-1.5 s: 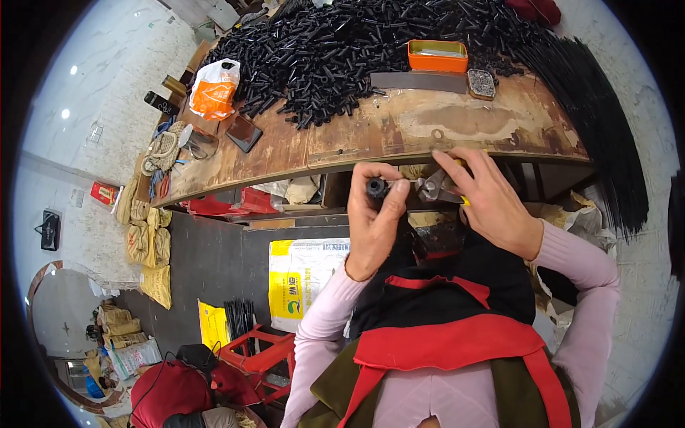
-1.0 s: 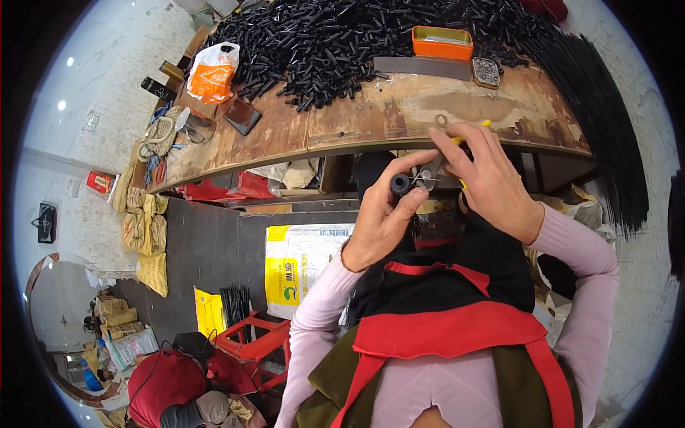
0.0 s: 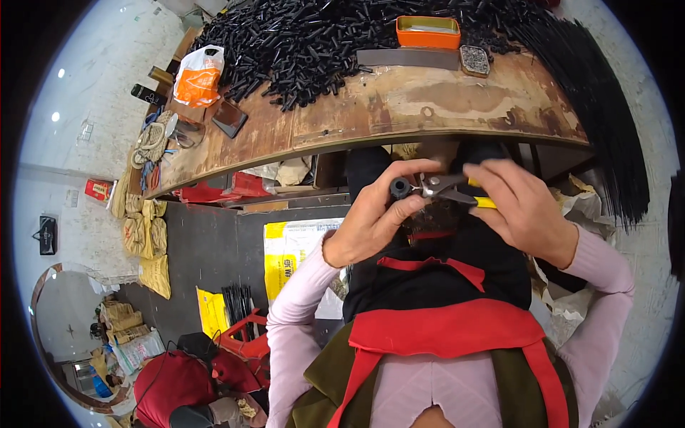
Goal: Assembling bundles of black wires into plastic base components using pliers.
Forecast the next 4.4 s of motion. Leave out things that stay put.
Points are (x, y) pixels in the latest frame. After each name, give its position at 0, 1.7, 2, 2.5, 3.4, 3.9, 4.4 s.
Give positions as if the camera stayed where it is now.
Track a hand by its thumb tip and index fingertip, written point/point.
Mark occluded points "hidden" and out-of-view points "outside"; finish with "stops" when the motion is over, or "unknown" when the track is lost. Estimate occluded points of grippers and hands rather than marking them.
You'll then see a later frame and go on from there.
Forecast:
yellow-handled cutting pliers: (462, 192) (476, 188) (468, 199) (473, 61) (479, 52) (494, 130) (513, 169)
black wire bundle with plastic base: (400, 189) (421, 171) (411, 180) (415, 180) (398, 180) (406, 181) (433, 188)
left hand: (425, 204)/(429, 165) (441, 181)/(445, 169) (423, 183)/(432, 165) (426, 188)/(432, 147) (398, 167)/(418, 152) (400, 162)/(418, 138) (427, 169)/(455, 155)
right hand: (485, 195)/(483, 159) (484, 203)/(477, 177) (470, 210)/(475, 198) (487, 70)/(482, 60) (461, 64)/(460, 67) (458, 154)/(461, 145) (459, 188)/(470, 177)

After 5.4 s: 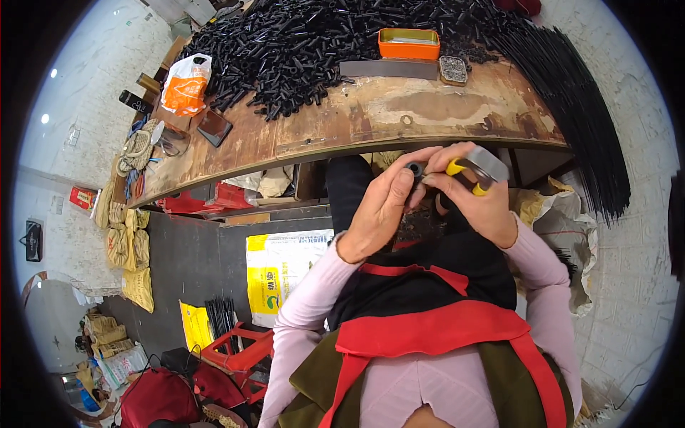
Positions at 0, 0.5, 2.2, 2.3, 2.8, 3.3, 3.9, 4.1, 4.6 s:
yellow-handled cutting pliers: (474, 171) (460, 192) (521, 97) (515, 95) (517, 95) (521, 113) stops
black wire bundle with plastic base: (413, 177) (408, 171) (204, 246) (246, 281) (329, 274) hidden hidden hidden hidden
left hand: (410, 169)/(430, 152) (399, 158)/(422, 167) (130, 209)/(130, 139) (239, 191)/(241, 180) (315, 230)/(302, 217) (436, 222)/(448, 205) (448, 242)/(458, 228) (446, 247)/(454, 235) (441, 241)/(450, 228)
right hand: (433, 180)/(440, 165) (462, 207)/(457, 201) (521, 101)/(526, 91) (521, 102)/(527, 91) (527, 103)/(526, 89) (551, 124)/(551, 123) (572, 102)/(575, 102) (576, 97)/(579, 101) (573, 35)/(577, 47)

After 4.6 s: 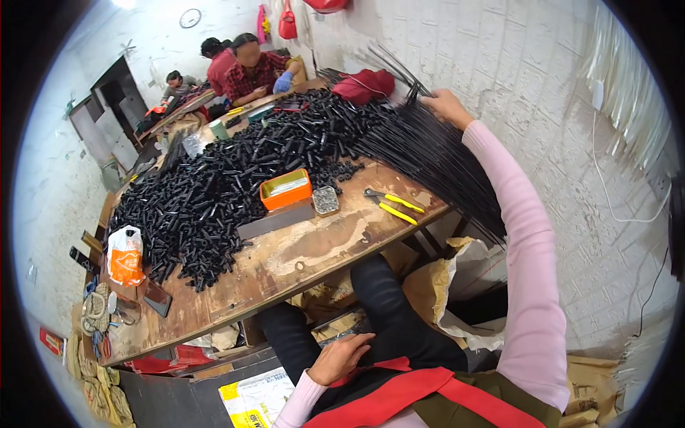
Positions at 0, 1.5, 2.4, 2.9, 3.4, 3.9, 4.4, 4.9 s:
bundle of black wire ribs: (430, 98) (269, 209) (258, 233) (261, 258) (273, 269) (287, 270) (289, 255) (274, 249)
left hand: (369, 347)/(372, 333) (170, 259)/(181, 247) (260, 270)/(276, 261) (262, 269)/(285, 259) (264, 267)/(288, 257) (260, 239)/(288, 238) (275, 273)/(278, 262) (289, 277)/(288, 256)
right hand: (421, 100)/(429, 108) (246, 188)/(258, 190) (210, 121)/(208, 145) (226, 201)/(216, 207) (240, 221)/(232, 227) (304, 313)/(298, 311) (294, 288)/(286, 280) (285, 195)/(285, 194)

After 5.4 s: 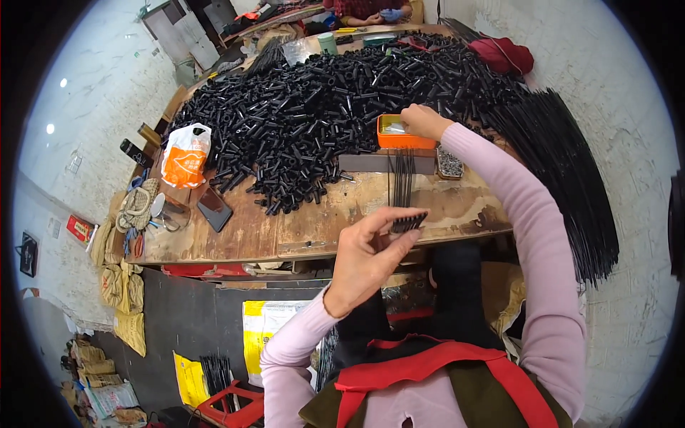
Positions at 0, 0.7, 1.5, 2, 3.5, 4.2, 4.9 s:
bundle of black wire ribs: (404, 203) (393, 214) (391, 220) (389, 225) (389, 224) (396, 212) (400, 219)
thin silver threading wire: hidden (398, 117) (405, 195) (412, 197) (393, 197) (391, 217) (405, 282)
left hand: (413, 239)/(417, 213) (400, 216)/(404, 187) (389, 207)/(395, 190) (391, 206)/(399, 189) (387, 216)/(391, 189) (401, 260)/(410, 215) (398, 245)/(417, 219)
right hand: (407, 127)/(406, 124) (407, 119)/(404, 113) (446, 213)/(408, 191) (454, 207)/(440, 188) (417, 202)/(408, 188) (443, 159)/(435, 158) (412, 125)/(412, 123)

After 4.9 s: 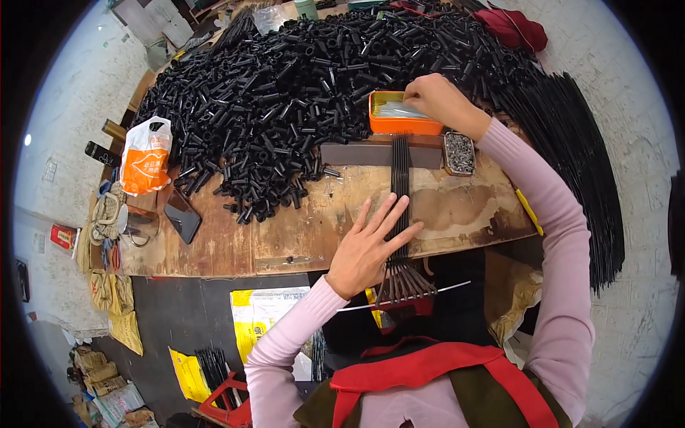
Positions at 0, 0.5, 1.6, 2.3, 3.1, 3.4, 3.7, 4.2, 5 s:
bundle of black wire ribs: (399, 223) (400, 224) (398, 217) (396, 215) (399, 214) (399, 212) (397, 212) (401, 257) hidden
thin silver threading wire: (405, 297) (403, 290) (425, 274) (434, 269) (450, 263) (451, 266) (444, 260) (413, 368) hidden
thin silver threading wire: hidden hidden hidden hidden hidden hidden (396, 104) (391, 136) (388, 146)
left hand: (396, 252)/(420, 224) (388, 249)/(420, 222) (397, 247)/(422, 221) (392, 246)/(421, 220) (394, 264)/(422, 221) (393, 263)/(422, 222) (392, 263)/(424, 223) (378, 261)/(418, 232) unknown
right hand: (414, 104)/(414, 102) (431, 149)/(421, 139) (413, 136)/(410, 130) (418, 136)/(419, 131) (417, 135)/(415, 127) (413, 106)/(410, 101) (413, 103)/(410, 101) (414, 138)/(404, 131) (414, 146)/(405, 140)

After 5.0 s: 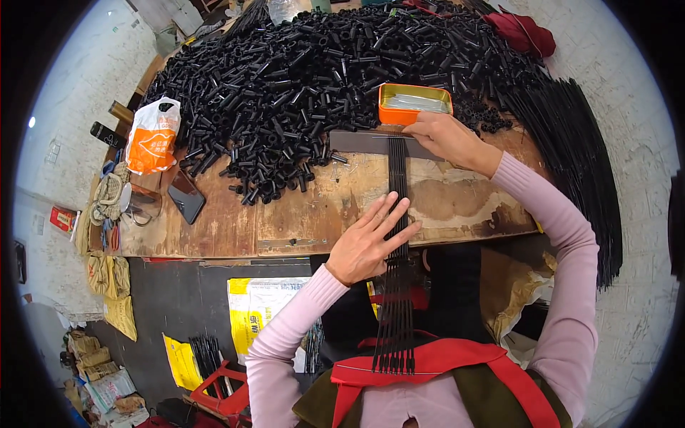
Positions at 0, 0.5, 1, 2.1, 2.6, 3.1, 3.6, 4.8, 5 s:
bundle of black wire ribs: hidden hidden (400, 252) (400, 252) (399, 251) (399, 252) (399, 213) (512, 248) (439, 264)
thin silver threading wire: hidden hidden (405, 368) (405, 366) (407, 364) (407, 362) (403, 251) hidden hidden
right hand: (420, 138)/(411, 131) (412, 135)/(408, 130) (413, 132)/(411, 129) (408, 132)/(405, 127) (425, 133)/(421, 129) (425, 136)/(419, 127) (402, 272)/(388, 260) (546, 30)/(502, 105) (521, 203)/(470, 234)

